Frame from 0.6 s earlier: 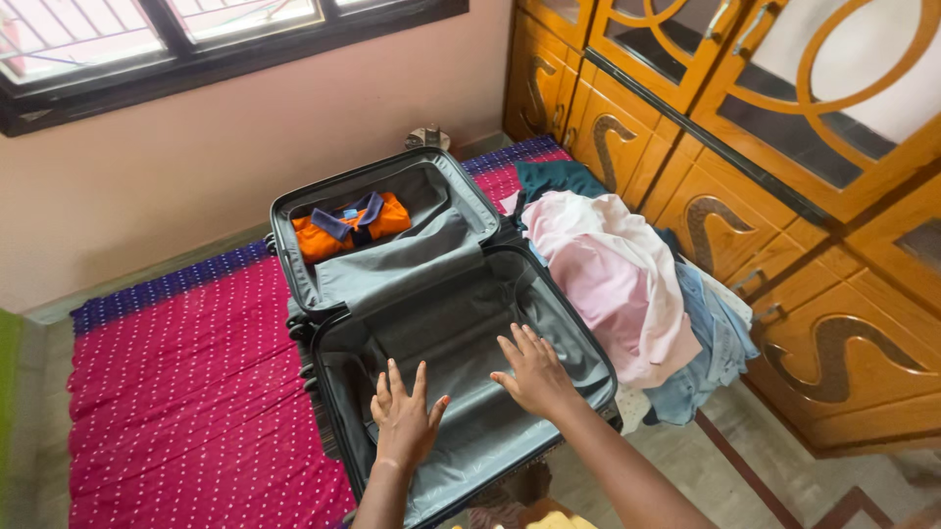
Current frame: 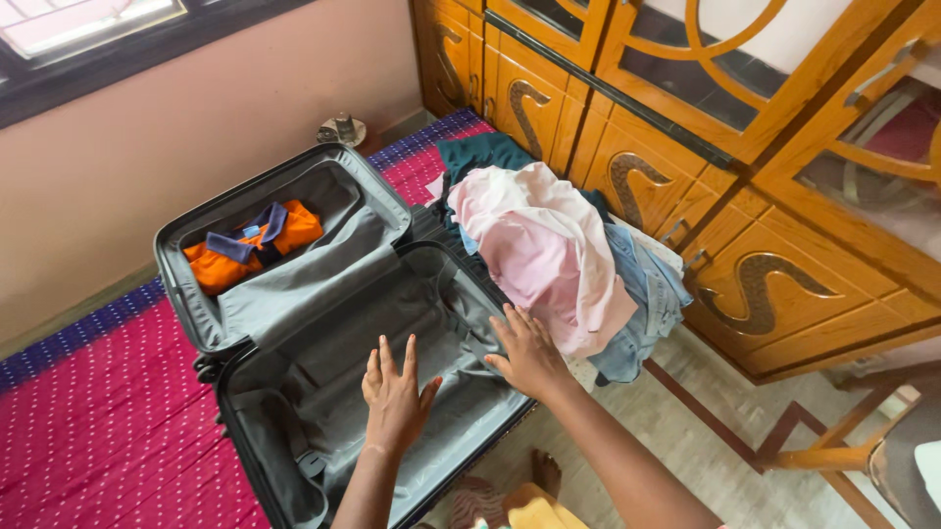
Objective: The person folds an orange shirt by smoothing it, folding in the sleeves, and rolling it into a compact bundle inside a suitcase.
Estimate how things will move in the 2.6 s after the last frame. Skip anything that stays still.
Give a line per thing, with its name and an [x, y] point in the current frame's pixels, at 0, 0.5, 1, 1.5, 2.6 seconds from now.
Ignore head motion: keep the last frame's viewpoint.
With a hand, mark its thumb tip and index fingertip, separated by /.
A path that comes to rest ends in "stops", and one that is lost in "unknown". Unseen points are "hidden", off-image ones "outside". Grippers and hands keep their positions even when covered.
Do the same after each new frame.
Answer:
pale pink shirt: [541, 253] [541, 253] [541, 253] [546, 226] [554, 204]
left hand: [439, 378]/[411, 335] [515, 326]/[507, 281] [567, 290]/[572, 265] [584, 319]/[579, 295] [586, 295]/[575, 254]
right hand: [487, 358]/[494, 316] [558, 315]/[567, 282] [595, 300]/[603, 276] [595, 306]/[600, 291] [610, 247]/[611, 242]

